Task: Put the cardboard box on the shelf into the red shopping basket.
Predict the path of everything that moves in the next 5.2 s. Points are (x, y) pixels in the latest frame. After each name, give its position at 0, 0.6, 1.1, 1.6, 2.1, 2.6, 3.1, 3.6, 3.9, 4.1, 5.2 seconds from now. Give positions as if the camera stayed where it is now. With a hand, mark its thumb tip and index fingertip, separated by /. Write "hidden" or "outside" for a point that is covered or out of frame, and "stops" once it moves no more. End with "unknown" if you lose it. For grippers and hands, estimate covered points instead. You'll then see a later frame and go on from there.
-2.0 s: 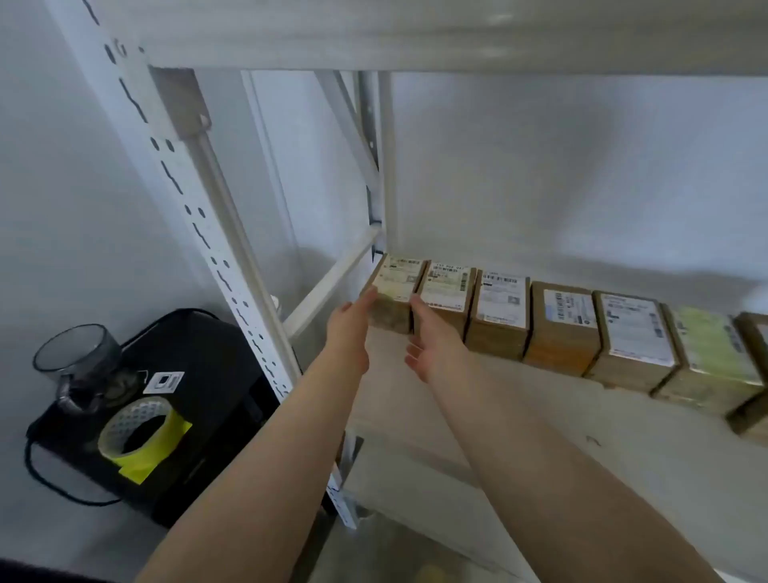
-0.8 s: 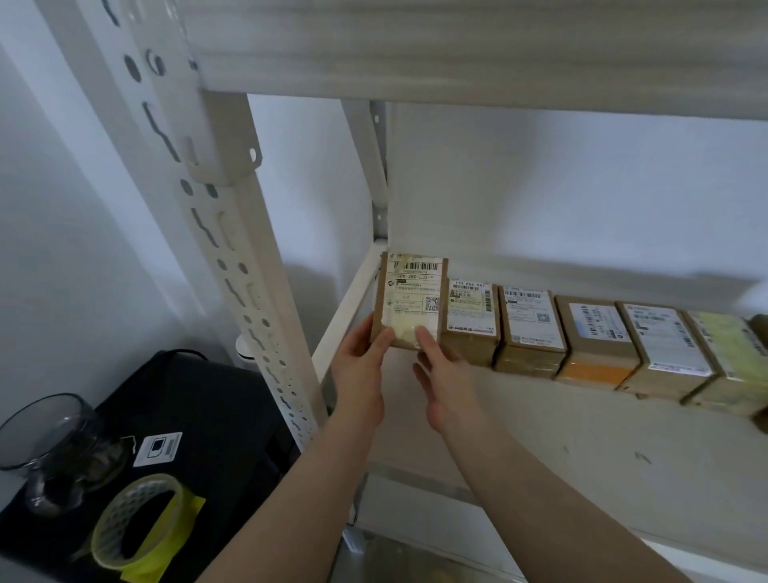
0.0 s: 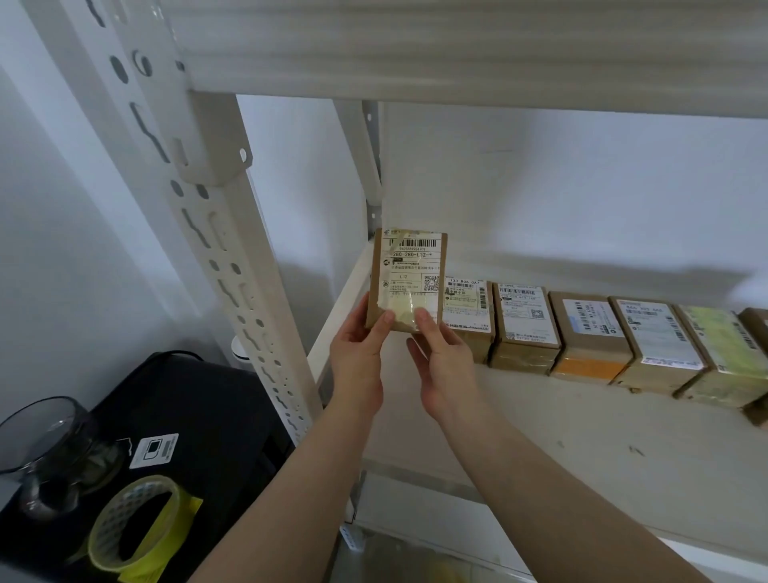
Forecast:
small cardboard box with yellowish label: (409, 281) (398, 296) (402, 304) stops
left hand: (394, 319)/(377, 295) (393, 317)/(380, 308) (398, 314)/(392, 316) (398, 316)/(391, 319) (405, 317)/(374, 335) (456, 312)/(446, 343) (461, 325)/(443, 351) (451, 349)/(439, 351) (455, 343)/(442, 346) (454, 339)/(439, 343) (455, 334)/(434, 335)
right hand: (415, 314)/(418, 310) (402, 314)/(405, 333) (403, 314)/(409, 335) (411, 315)/(413, 338) (436, 316)/(434, 348) (464, 314)/(458, 346) (459, 331)/(452, 359) (472, 349)/(481, 360) (477, 343)/(480, 347) (477, 341)/(476, 343) (473, 330)/(470, 339)

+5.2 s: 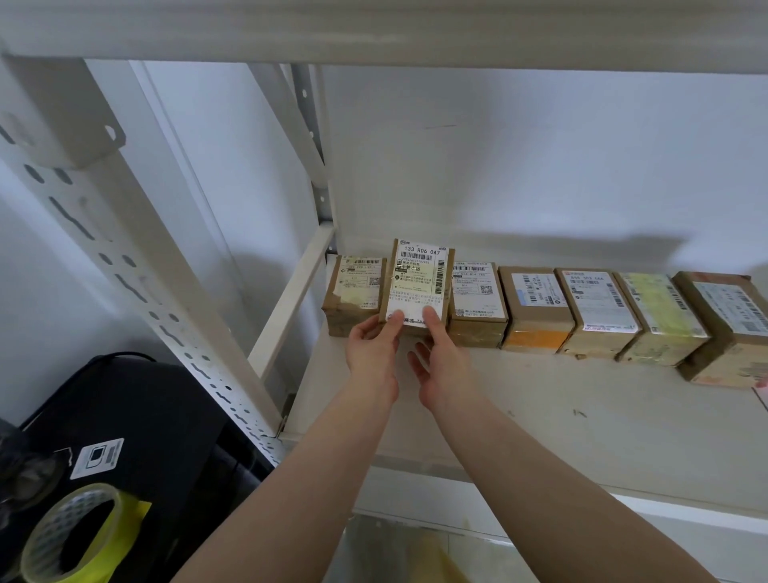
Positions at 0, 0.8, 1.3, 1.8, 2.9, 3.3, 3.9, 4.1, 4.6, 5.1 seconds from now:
small cardboard box with white and yellow label: (418, 286) (408, 293) stops
small cardboard box with white QR code label: (478, 303) (478, 303) (478, 303) (478, 303) (474, 300) (475, 303) (485, 305) (484, 303) (490, 288) (488, 284)
left hand: (403, 315)/(384, 317) (393, 308)/(355, 334) (396, 299)/(369, 329) (434, 304)/(413, 339) (481, 327)/(447, 339) (480, 337)/(451, 338) (481, 342)/(455, 342) (479, 342)/(454, 342) (486, 328)/(453, 333) (486, 322)/(449, 329)
right hand: (420, 310)/(421, 319) (419, 298)/(418, 327) (411, 298)/(408, 327) (455, 311)/(446, 340) (481, 319)/(474, 335) (478, 327)/(473, 342) (489, 336)/(479, 343) (502, 334)/(487, 333) (513, 321)/(499, 326) (511, 315)/(499, 323)

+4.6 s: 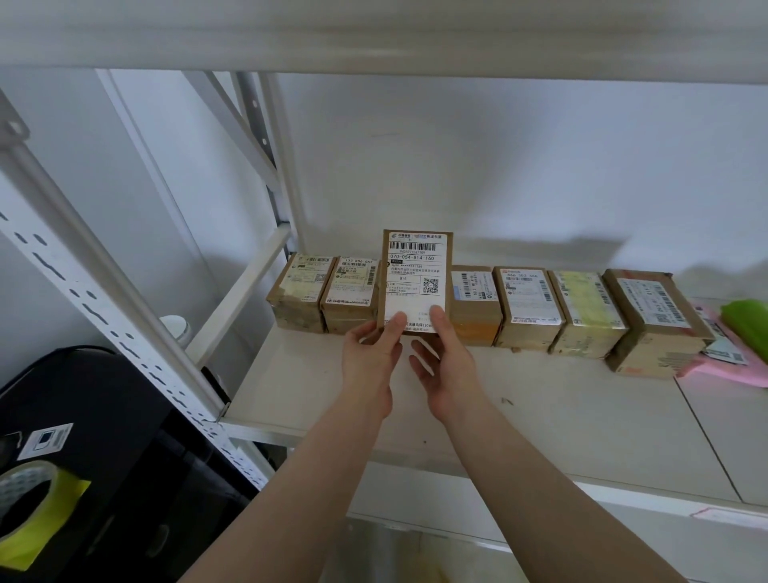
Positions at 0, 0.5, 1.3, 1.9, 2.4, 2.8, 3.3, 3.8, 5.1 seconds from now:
small cardboard box with white QR code label: (416, 281) (414, 278) (410, 294) stops
left hand: (404, 316)/(382, 323) (404, 310)/(383, 320) (394, 317)/(396, 329) (393, 312)/(394, 323) (401, 307)/(404, 328) (452, 304)/(441, 333) (463, 294)/(458, 331) (459, 331)/(447, 330) (444, 333)/(417, 288)
right hand: (429, 309)/(423, 316) (425, 303)/(422, 313) (409, 307)/(408, 320) (416, 305)/(411, 323) (415, 303)/(410, 324) (475, 307)/(461, 337) (477, 304)/(468, 329) (483, 330)/(474, 346) (539, 353)/(504, 336)

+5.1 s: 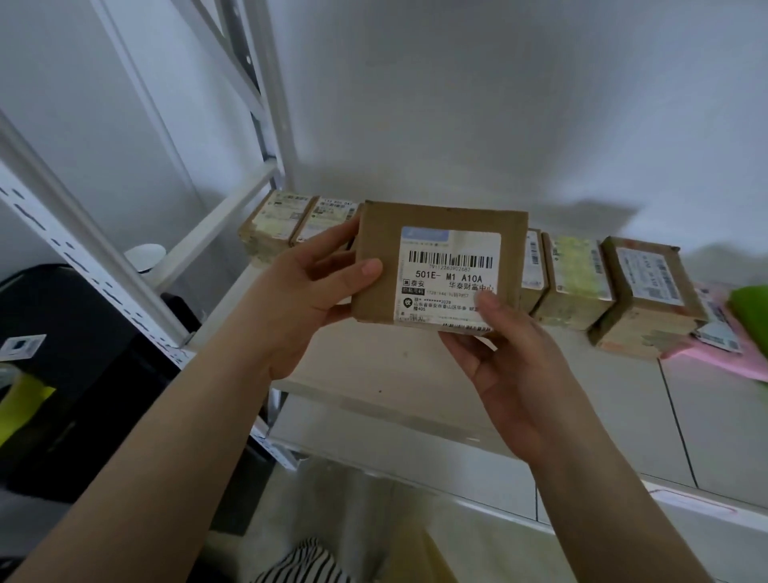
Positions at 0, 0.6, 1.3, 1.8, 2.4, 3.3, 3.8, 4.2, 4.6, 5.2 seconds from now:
cardboard box with orange tape and blue-marked label: (440, 267) (496, 348) outside hidden hidden outside outside outside outside hidden
left hand: (380, 270)/(369, 224) (428, 351)/(438, 273) outside unknown
right hand: (481, 302)/(460, 286) (555, 383)/(537, 346) outside unknown

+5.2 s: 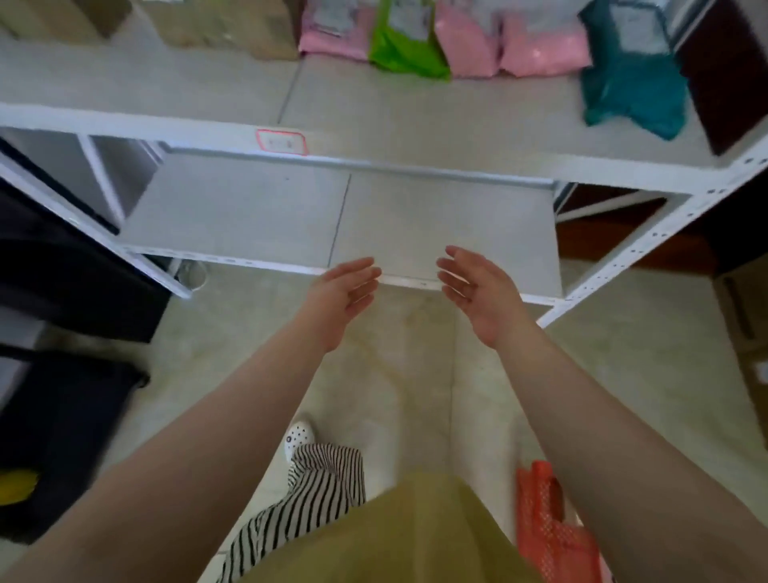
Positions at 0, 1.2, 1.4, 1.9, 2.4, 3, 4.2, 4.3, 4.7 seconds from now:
left hand: (372, 275)/(376, 264) outside/(110, 15) outside/(125, 2) outside/(154, 3) outside outside outside outside outside
right hand: (454, 257)/(446, 253) outside/(162, 34) outside/(163, 25) outside/(152, 18) outside outside outside outside outside

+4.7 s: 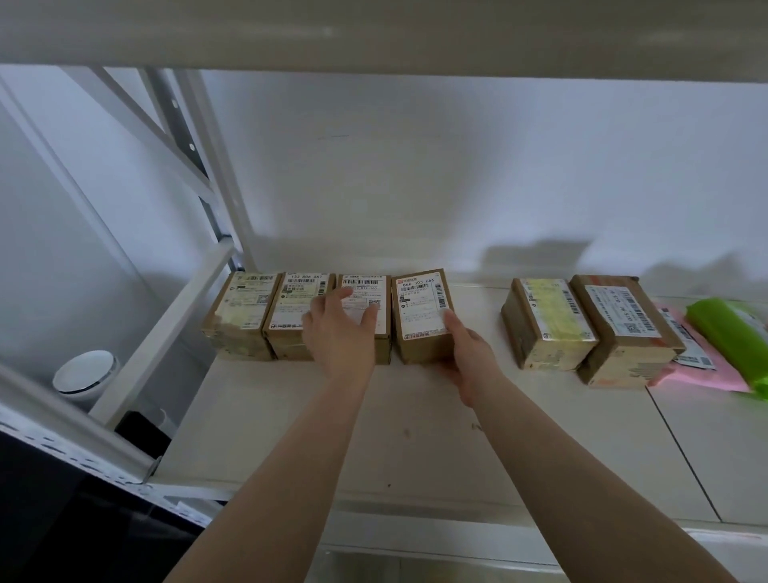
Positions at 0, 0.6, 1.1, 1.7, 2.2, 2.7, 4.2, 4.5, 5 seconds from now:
small cardboard box with red-logo white label: (424, 314) (422, 315) (438, 318) stops
small cardboard box with yellow tape over label: (550, 322) (550, 322) (550, 322) (550, 322) (547, 320) (531, 309) (523, 303) (526, 302) (518, 319)
left hand: (369, 301)/(346, 288) (320, 297)/(271, 281) (337, 301)/(284, 282) (451, 286)/(425, 260) (559, 315)/(518, 317) (536, 326)/(525, 320) (540, 332)/(508, 305) (543, 331)/(510, 305) (542, 339)/(502, 359)
right hand: (444, 312)/(440, 323) (429, 321)/(438, 311) (444, 324)/(455, 314) (507, 349)/(497, 365) (571, 335)/(560, 350) (560, 328)/(555, 339) (562, 335)/(544, 320) (564, 333)/(548, 324) (551, 326)/(545, 341)

